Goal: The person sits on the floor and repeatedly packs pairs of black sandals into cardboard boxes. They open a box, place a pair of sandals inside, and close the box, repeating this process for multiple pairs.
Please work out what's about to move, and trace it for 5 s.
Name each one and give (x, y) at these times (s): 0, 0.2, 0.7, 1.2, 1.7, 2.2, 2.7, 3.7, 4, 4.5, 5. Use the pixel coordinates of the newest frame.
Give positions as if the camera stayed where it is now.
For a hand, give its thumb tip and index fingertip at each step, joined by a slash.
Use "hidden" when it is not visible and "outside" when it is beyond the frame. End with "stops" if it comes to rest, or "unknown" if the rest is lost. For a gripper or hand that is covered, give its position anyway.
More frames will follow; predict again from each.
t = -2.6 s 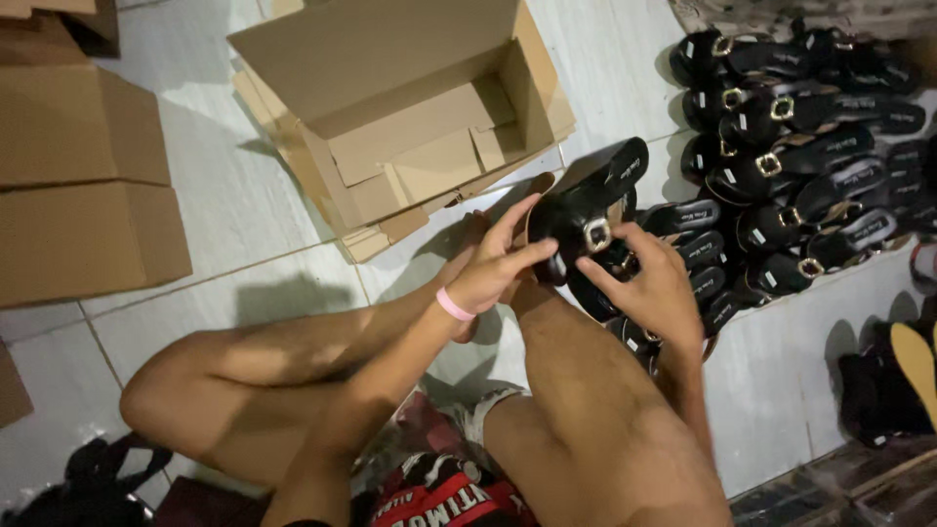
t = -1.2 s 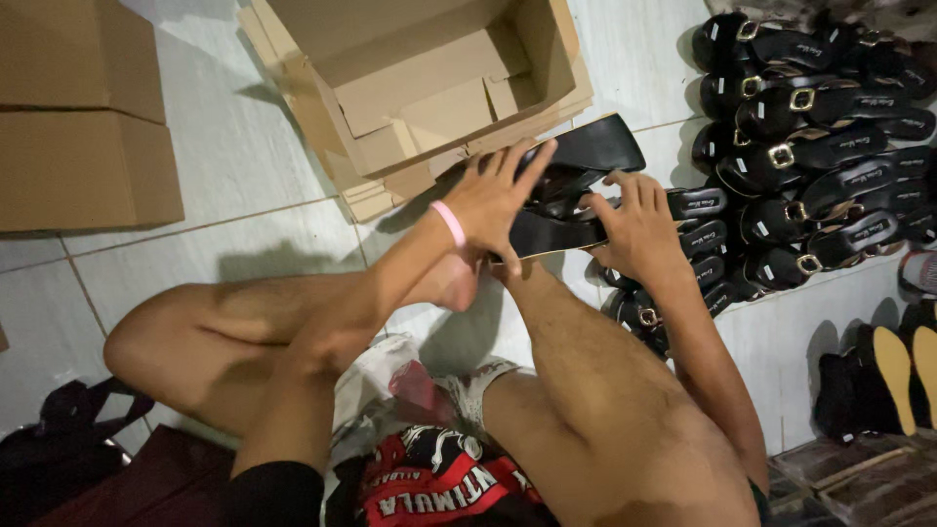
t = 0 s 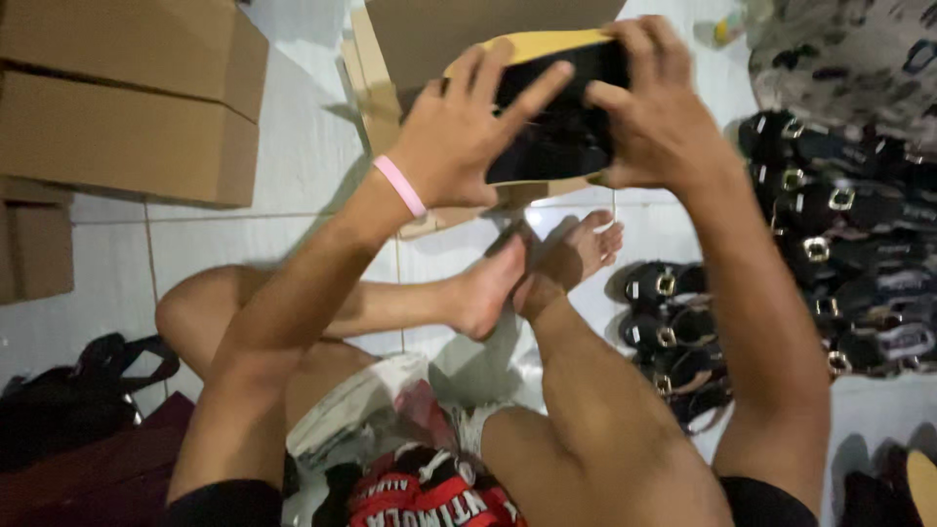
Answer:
cardboard shoe box: (476, 95) (476, 95) (476, 95) (476, 95) (561, 142) (540, 115) (526, 121) (528, 110) (521, 129) (529, 117) (512, 122)
pair of black sandals: (549, 110) (517, 112) (521, 154) (517, 158) (526, 157) (517, 137) (517, 137) (517, 137) hidden hidden hidden
left hand: (506, 194)/(558, 68) (474, 181)/(511, 48) (481, 224)/(510, 89) (461, 188)/(491, 108) (452, 163)/(447, 115) (420, 139)/(407, 45) (450, 168)/(427, 89) (447, 173)/(403, 95) (440, 169)/(386, 97) (477, 180)/(485, 169) (468, 181)/(488, 161)
right hand: (603, 171)/(595, 104) (562, 154)/(541, 72) (567, 212)/(551, 126) (555, 216)/(560, 119) (582, 171)/(605, 117) (606, 179)/(626, 107) (565, 183)/(608, 101) unknown

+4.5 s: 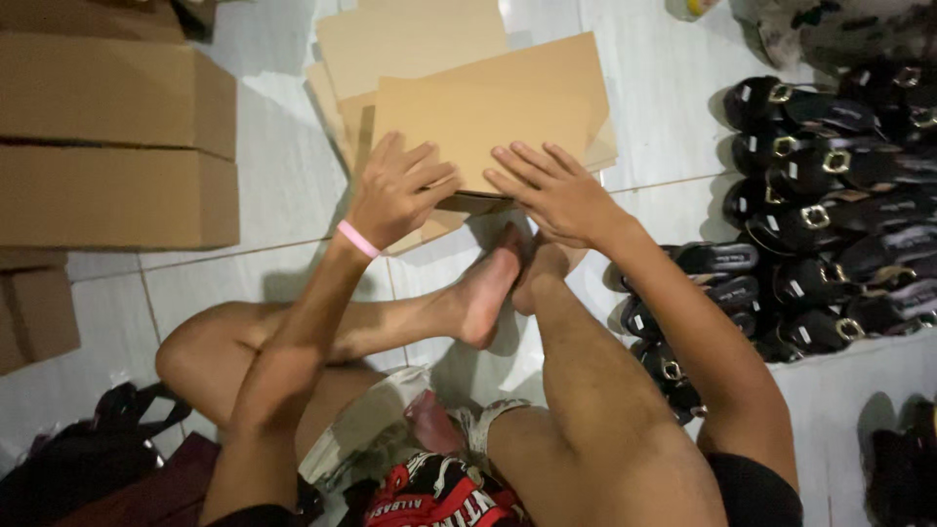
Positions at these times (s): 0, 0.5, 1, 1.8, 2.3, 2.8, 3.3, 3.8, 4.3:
cardboard shoe box: (483, 135) (476, 137) (481, 137) (476, 125) (122, 296) (127, 271) (144, 249) stops
cardboard shoe box: hidden hidden hidden hidden (466, 126) (466, 126) (466, 126) (473, 124) (442, 154)
left hand: (449, 195)/(455, 184) (440, 199)/(456, 177) (420, 164)/(366, 109) (436, 210)/(418, 186) (157, 323)/(135, 315) (76, 307)/(92, 315) (404, 199)/(427, 174) (447, 178)/(467, 165) (366, 187)/(283, 125)
right hand: (526, 209)/(490, 173) (535, 202)/(499, 180) (523, 204)/(533, 142) (511, 189)/(482, 81) (390, 287)/(331, 231) (419, 279)/(388, 254) (423, 261)/(394, 223) (484, 258)/(471, 229) (536, 195)/(557, 180)

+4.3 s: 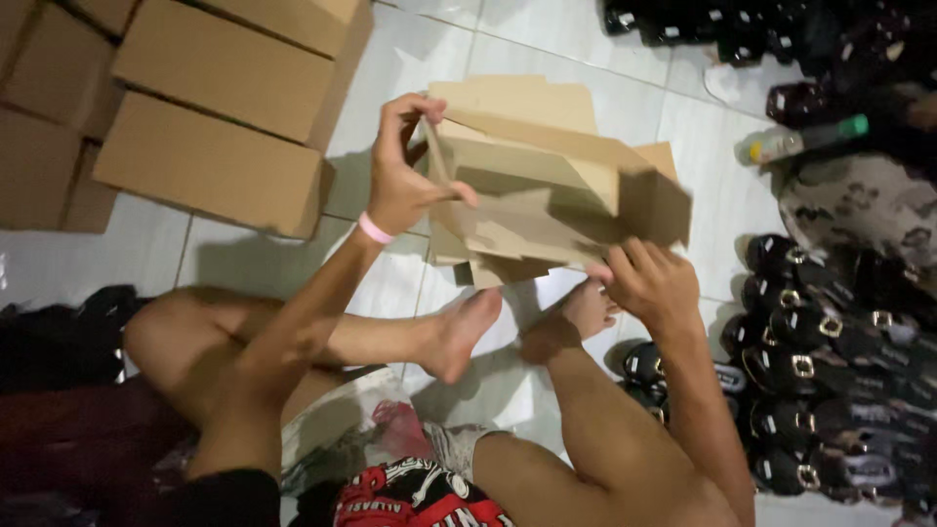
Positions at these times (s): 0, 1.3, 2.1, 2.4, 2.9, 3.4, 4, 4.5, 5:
cardboard shoe box: (549, 198) (577, 222) (593, 193) stops
pair of black sandals: (644, 373) (644, 373) (644, 373) (707, 393) (676, 343) (708, 305) (637, 360) (626, 338) (613, 336)
left hand: (480, 198)/(437, 122) (504, 210)/(498, 174) (480, 89)/(471, 89) (436, 129)/(425, 103) (602, 354)/(599, 308) (621, 268)/(658, 229) (612, 333)/(651, 311) (601, 316)/(631, 289) (546, 376)/(609, 283)
right hand: (595, 262)/(616, 257) (622, 212)/(629, 190) (593, 277)/(611, 243) (641, 352)/(692, 352) (622, 371)/(665, 364) (661, 450)/(690, 380) (614, 427)/(626, 372) (601, 389)/(630, 351) (598, 393)/(623, 346)

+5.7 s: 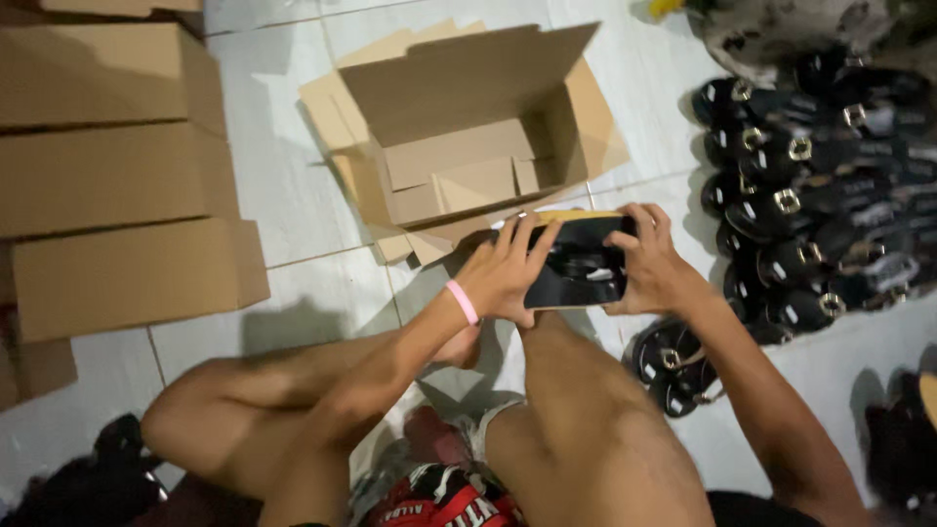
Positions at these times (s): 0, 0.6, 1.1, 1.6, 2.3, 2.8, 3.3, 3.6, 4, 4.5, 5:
cardboard shoe box: (468, 132) (468, 132) (468, 132) (468, 132) (472, 135) (472, 140) (465, 136) (469, 129) (468, 152) stops
pair of black sandals: (574, 261) (482, 144) (489, 153) (476, 164) (467, 160) (467, 160) (467, 160) (467, 160) hidden hidden hidden
left hand: (524, 322)/(554, 215) (449, 212)/(453, 89) (454, 222)/(457, 115) (436, 213)/(427, 129) (393, 199)/(375, 141) (421, 211)/(381, 135) (426, 198)/(383, 129) (427, 202)/(384, 132) (417, 208)/(409, 170) (443, 211)/(454, 198) (445, 220)/(452, 211)
right hand: (603, 300)/(607, 233) (535, 190)/(516, 100) (525, 170)/(523, 102) (522, 166)/(514, 122) (574, 179)/(574, 115) (533, 206)/(552, 116) (469, 107)/(479, 8) (428, 71)/(404, 2) (521, 211)/(483, 181) (527, 211)/(488, 182) (530, 213)/(490, 185)

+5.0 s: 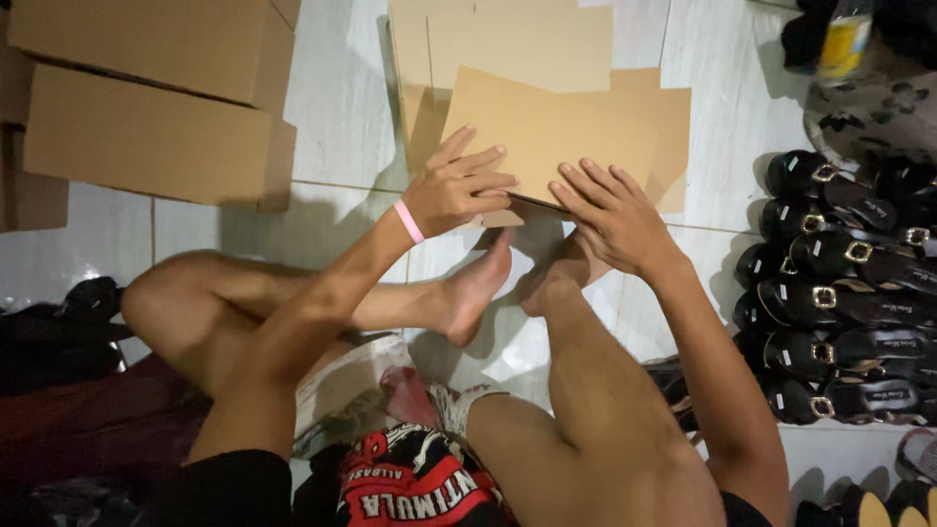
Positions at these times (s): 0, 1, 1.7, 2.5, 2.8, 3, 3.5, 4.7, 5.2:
cardboard shoe box: (545, 139) (482, 144) (150, 230) stops
cardboard shoe box: hidden hidden (507, 183) (550, 151) (585, 138) (600, 135) (535, 141) (536, 141) (522, 140)
left hand: (496, 201)/(507, 195) (485, 240)/(424, 206) (115, 262)/(94, 260) (489, 215)/(530, 198) (512, 219)/(537, 212) (489, 222)/(480, 187) (467, 146)/(482, 105) (493, 144)/(483, 105) (448, 27)/(432, 18)
right hand: (580, 224)/(554, 182) (505, 204)/(493, 105) (418, 260)/(391, 231) (484, 267)/(470, 234) (527, 266)/(523, 237) (600, 240)/(605, 215) (569, 141)/(581, 131) (582, 165)/(629, 119) (589, 227)/(592, 193)

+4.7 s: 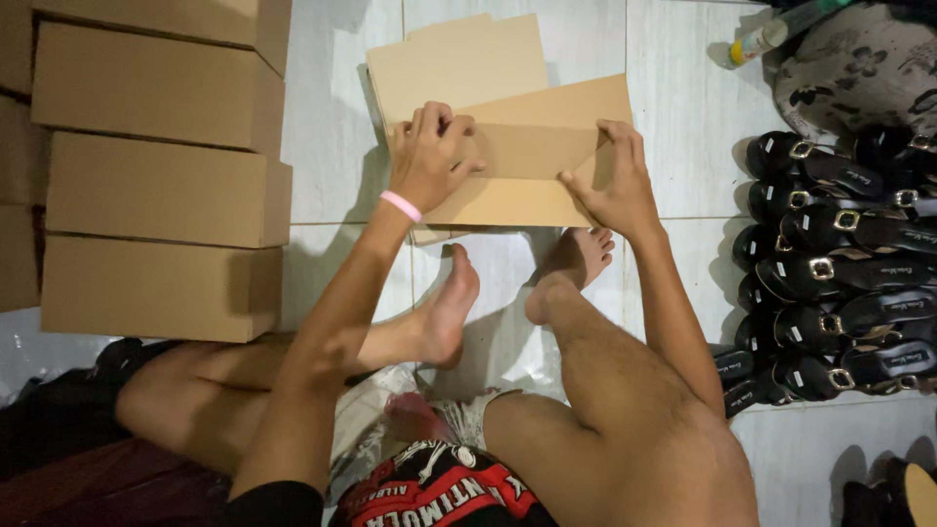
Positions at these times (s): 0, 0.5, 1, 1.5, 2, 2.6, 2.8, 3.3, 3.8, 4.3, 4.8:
pair of black sandals: (739, 378) (739, 378) (702, 400) (721, 296) (712, 173) (652, 287) (666, 304) (604, 273) (611, 267) stops
left hand: (480, 166)/(466, 131) (425, 66)/(409, 60) (354, 164)/(356, 155) (622, 319)/(621, 250) (589, 205)/(594, 137) (591, 275)/(633, 247) (593, 292)/(629, 263) (557, 252)/(584, 225) (566, 309)/(578, 220) (546, 323)/(593, 239) (543, 310)/(606, 249)
right hand: (568, 174)/(605, 126) (584, 232)/(581, 199) (654, 401)/(694, 389) (657, 322)/(686, 313) (688, 305)/(716, 254) (619, 348)/(628, 303) (623, 355)/(633, 318) (605, 334)/(604, 287) (597, 322)/(604, 273) (638, 328)/(624, 239) (634, 310)/(638, 245)

